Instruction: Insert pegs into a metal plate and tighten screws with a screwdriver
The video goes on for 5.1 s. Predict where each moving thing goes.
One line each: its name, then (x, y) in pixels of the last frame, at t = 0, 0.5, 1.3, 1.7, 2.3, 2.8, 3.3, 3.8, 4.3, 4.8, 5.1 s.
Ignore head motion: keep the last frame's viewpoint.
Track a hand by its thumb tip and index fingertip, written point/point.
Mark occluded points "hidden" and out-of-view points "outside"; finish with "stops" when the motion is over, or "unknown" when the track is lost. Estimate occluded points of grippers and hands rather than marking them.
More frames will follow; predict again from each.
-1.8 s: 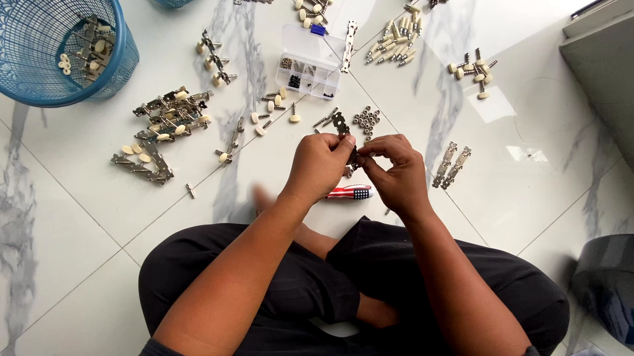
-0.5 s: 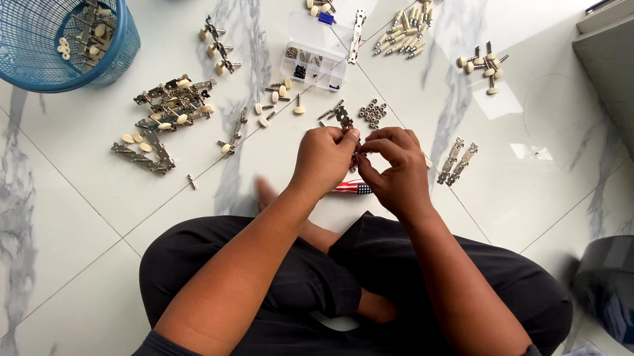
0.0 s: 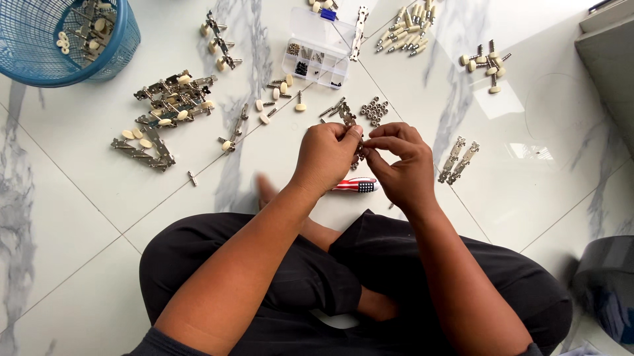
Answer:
metal tuner plate with cream peg: (354, 132) (356, 130) (359, 126) (367, 116) (361, 118) (356, 121) (342, 122) (301, 105) (297, 92) (286, 92) (288, 91)
stars-and-stripes screwdriver: (349, 185) (349, 185) (349, 185) (349, 185) (349, 185) (349, 185) (349, 185) (359, 187) (376, 51) (325, 51) (319, 52)
left hand: (360, 129)/(362, 147) (360, 129)/(363, 144) (365, 119)/(365, 140) (365, 124)/(368, 136) (356, 137)/(359, 139) (355, 142)/(355, 143) (341, 141)/(337, 142) (304, 125)/(298, 122) (302, 112)/(302, 118) (290, 107)/(292, 111) (293, 108)/(295, 113)
right hand: (367, 148)/(364, 147) (364, 147)/(369, 142) (363, 150)/(364, 129) (378, 145)/(378, 119) (377, 147)/(375, 118) (383, 152)/(383, 117) (402, 138)/(402, 131) (374, 196)/(370, 180) (363, 65)/(383, 40) (330, 66)/(334, 31) (325, 66)/(325, 34)

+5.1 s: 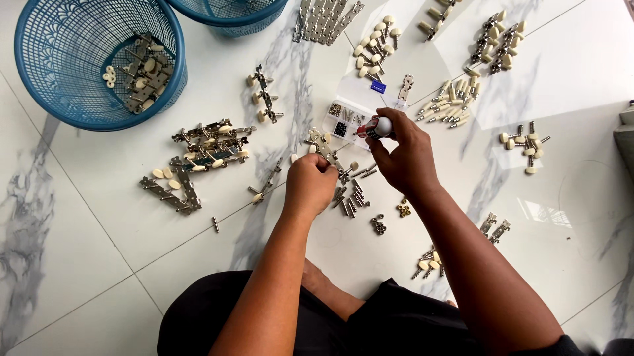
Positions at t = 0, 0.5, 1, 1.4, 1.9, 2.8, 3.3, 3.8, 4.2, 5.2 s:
metal tuner plate with cream peg: (328, 154) (332, 155) (332, 155) (339, 156) (359, 167) stops
stars-and-stripes screwdriver: (371, 129) (370, 129) (375, 129) (417, 142) (433, 206) stops
left hand: (332, 172)/(332, 175) (335, 173)/(335, 177) (335, 173)/(335, 177) (340, 174)/(342, 179) (357, 186)/(357, 189) (360, 190)/(359, 193) (360, 190)/(359, 193) (360, 190)/(359, 193) (362, 189)/(360, 192) (362, 186)/(362, 188)
right hand: (371, 138)/(378, 111) (369, 139)/(376, 113) (374, 140)/(384, 113) (415, 155)/(441, 122) (432, 215)/(460, 184) (434, 212)/(459, 184) (436, 208)/(459, 181) (436, 209)/(459, 181) (435, 207)/(459, 180) (435, 210)/(463, 184)

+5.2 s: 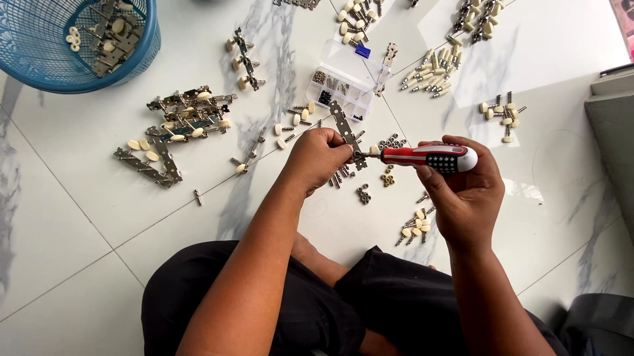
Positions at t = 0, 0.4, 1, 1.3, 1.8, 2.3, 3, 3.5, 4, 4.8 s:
metal tuner plate with cream peg: (348, 133) (349, 132) (354, 130) (355, 129) (352, 130) (350, 130) (356, 138) (355, 144) (356, 146) (358, 151)
stars-and-stripes screwdriver: (420, 157) (420, 157) (425, 160) (426, 162) (424, 164) (422, 166) (400, 183) (387, 195) (384, 201) (398, 205)
left hand: (348, 151)/(347, 154) (348, 152)/(349, 156) (354, 150)/(353, 152) (358, 153)/(355, 152) (359, 151)/(355, 151) (362, 150)/(355, 152) (358, 156)/(355, 160) (352, 164)/(348, 169) (350, 170)/(347, 173) (352, 170)/(350, 173)
right hand: (420, 168)/(446, 142) (419, 167)/(447, 143) (422, 172)/(455, 146) (422, 173)/(455, 148) (420, 175)/(456, 149) (415, 177)/(452, 151) (389, 187)/(425, 170) (379, 205)/(401, 182) (391, 223)/(395, 188) (398, 216)/(408, 204)

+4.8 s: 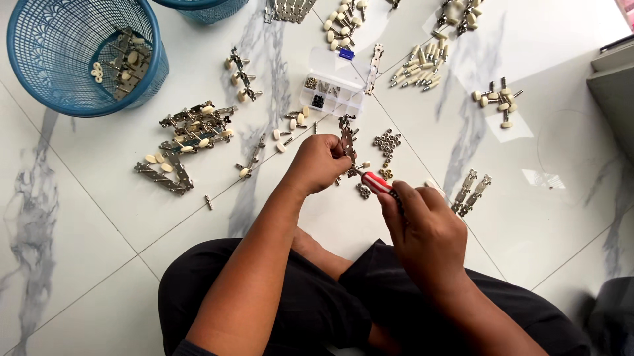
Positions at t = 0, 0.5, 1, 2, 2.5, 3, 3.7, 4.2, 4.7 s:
metal tuner plate with cream peg: (349, 144) (349, 144) (351, 144) (349, 140) (347, 135) stops
left hand: (345, 163)/(344, 166) (344, 164)/(342, 167) (347, 164)/(344, 167) (348, 159)/(346, 163) (350, 151)/(348, 155) (353, 152)/(350, 155) (351, 144)/(348, 147) (348, 146)/(345, 148) (348, 149)/(345, 153)
right hand: (382, 198)/(391, 186) (373, 203)/(400, 197) (373, 202)/(389, 183) (391, 201)/(398, 176) (391, 197)/(388, 181) (386, 195)/(402, 176) (385, 194)/(407, 180) (380, 196)/(402, 179) (379, 195)/(401, 180)

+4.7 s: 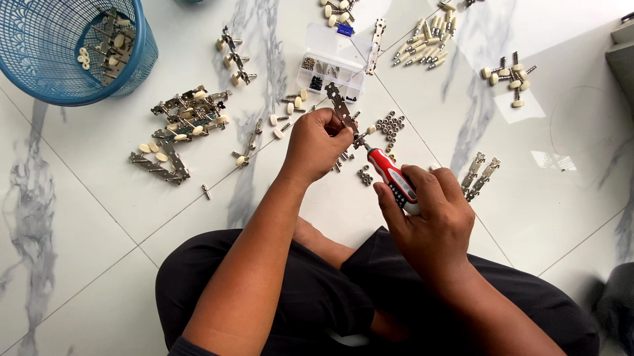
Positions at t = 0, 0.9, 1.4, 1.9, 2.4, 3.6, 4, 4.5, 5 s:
metal tuner plate with cream peg: (345, 115) (351, 118) (351, 117) (351, 119) (351, 119) (355, 124) (362, 129) (364, 131) (357, 126)
stars-and-stripes screwdriver: (390, 176) (392, 177) (399, 171) (398, 168) (401, 166) (393, 177) (405, 181) stops
left hand: (348, 133)/(345, 138) (348, 139)/(346, 144) (352, 138)/(349, 143) (355, 140)/(353, 146) (355, 140)/(353, 146) (353, 139)/(346, 148) (361, 144)/(352, 152) (363, 150)/(350, 157) (353, 143)/(344, 151)
right hand: (380, 182)/(404, 166) (388, 182)/(420, 163) (399, 185)/(415, 166) (406, 180)/(416, 158) (413, 180)/(430, 144) (400, 196)/(408, 158) (390, 191)/(431, 188) (411, 185)/(421, 176) (402, 192)/(431, 179)

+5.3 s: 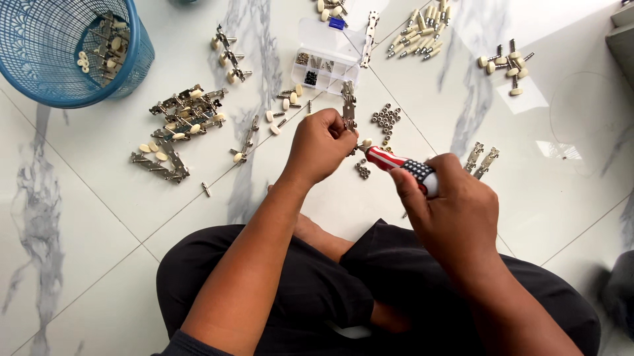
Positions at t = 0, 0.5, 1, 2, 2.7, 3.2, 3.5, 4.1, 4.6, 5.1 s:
metal tuner plate with cream peg: (350, 116) (346, 104) (344, 115) (353, 132) (350, 130) (354, 139) (363, 139) (356, 139) (344, 138) (340, 128)
stars-and-stripes screwdriver: (398, 168) (405, 176) (403, 186) (393, 191) (399, 188) (384, 181) (379, 187) (375, 208) (403, 192) (385, 198)
left hand: (348, 135)/(337, 143) (352, 120)/(361, 117) (353, 107)/(369, 125) (358, 121)/(367, 155) (353, 114)/(364, 144) (360, 127)/(369, 165) (371, 131)/(380, 168) (360, 128)/(367, 165) (339, 122)/(355, 154) (337, 115)/(355, 146)
right hand: (398, 175)/(432, 175) (408, 190)/(434, 177) (407, 201)/(423, 179) (404, 205)/(432, 212) (394, 225)/(420, 176) (403, 187)/(409, 208) (401, 214)/(406, 211) (350, 258)/(385, 201) (417, 161)/(409, 210) (404, 223)/(396, 184)

